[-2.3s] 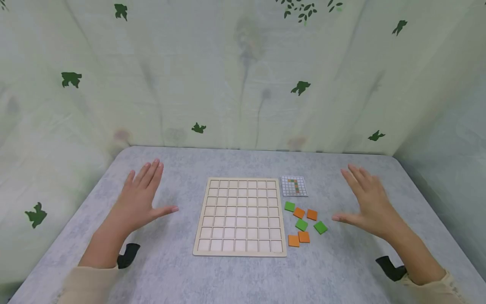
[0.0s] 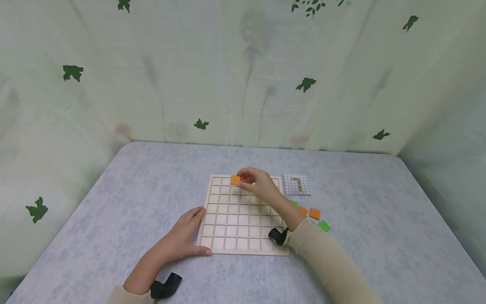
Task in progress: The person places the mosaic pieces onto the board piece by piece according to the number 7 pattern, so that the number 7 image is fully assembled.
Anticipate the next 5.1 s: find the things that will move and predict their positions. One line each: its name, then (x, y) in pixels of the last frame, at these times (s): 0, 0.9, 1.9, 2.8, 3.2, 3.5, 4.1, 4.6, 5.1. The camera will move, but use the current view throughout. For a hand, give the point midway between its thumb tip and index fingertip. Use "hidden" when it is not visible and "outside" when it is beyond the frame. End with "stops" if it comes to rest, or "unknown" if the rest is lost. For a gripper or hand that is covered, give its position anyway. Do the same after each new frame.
orange square tile: (235, 180) (235, 190) stops
green square tile: (295, 203) (295, 203) (295, 203) (273, 182) (250, 177) (247, 182) (244, 191) stops
right hand: (230, 180) (229, 189) (282, 201) (265, 183) (243, 177) (240, 182) (236, 190) (254, 177) (284, 200)

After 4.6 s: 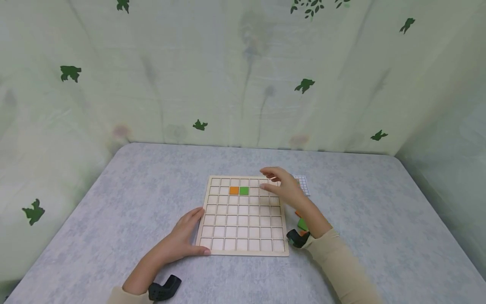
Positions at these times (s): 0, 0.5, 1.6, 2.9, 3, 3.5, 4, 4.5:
orange square tile: (298, 215) (298, 215) (291, 195) (254, 191) stops
right hand: (253, 178) (283, 201) (281, 195) (245, 190) (245, 190) (261, 180) (287, 208) (292, 223)

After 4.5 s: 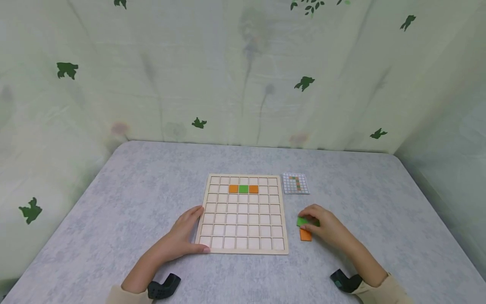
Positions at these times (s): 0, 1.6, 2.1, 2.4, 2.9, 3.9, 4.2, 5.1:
green square tile: (302, 222) (254, 191) (253, 198) stops
orange square tile: (313, 212) (313, 212) (313, 212) (313, 212) (313, 212) (313, 211) (302, 206) (255, 208)
right hand: (291, 222) (246, 191) (244, 199) (246, 193) (272, 190) (302, 211) (292, 206) (246, 208)

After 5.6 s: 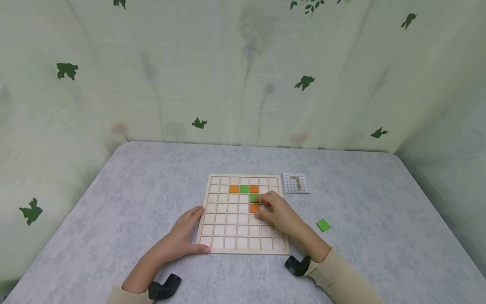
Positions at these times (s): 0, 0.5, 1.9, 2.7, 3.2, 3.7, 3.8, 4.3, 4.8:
green square tile: (323, 225) hidden (281, 207) (254, 219) stops
right hand: (248, 206) (289, 208) (273, 209) (245, 220) (257, 213) (289, 226) (291, 230) (293, 228) unknown

